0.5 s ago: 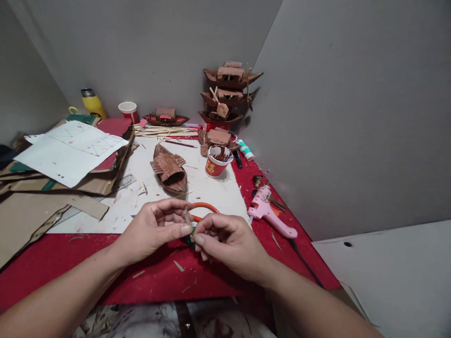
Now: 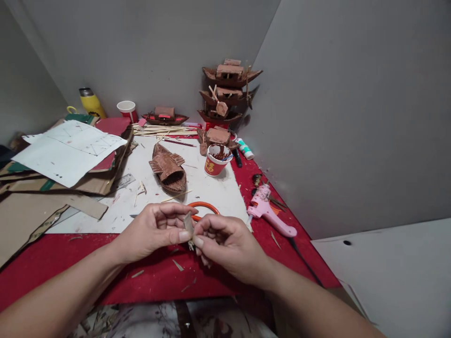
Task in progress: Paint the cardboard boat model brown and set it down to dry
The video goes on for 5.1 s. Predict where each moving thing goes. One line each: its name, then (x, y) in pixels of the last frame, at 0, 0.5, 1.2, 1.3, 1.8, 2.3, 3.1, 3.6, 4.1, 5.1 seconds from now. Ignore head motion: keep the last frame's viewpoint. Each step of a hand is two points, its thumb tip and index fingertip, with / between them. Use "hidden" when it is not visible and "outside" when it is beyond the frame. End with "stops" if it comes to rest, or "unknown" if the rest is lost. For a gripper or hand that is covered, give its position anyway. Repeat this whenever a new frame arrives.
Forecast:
left hand: (194, 237)/(196, 216) (191, 235)/(199, 216) (194, 244)/(200, 217) (193, 246)/(200, 219) (194, 244)/(201, 216) (196, 250)/(203, 221) (188, 241)/(201, 225) (186, 230)/(196, 237) (187, 227)/(190, 241) (191, 218)/(185, 226)
right hand: (191, 238)/(197, 243) (196, 235)/(196, 242) (194, 240)/(198, 248) (196, 238)/(199, 246) (193, 245)/(197, 247) (193, 245)/(199, 252) (188, 239)/(195, 241) (193, 235)/(196, 247) (191, 238)/(191, 247) (196, 208)/(195, 207)

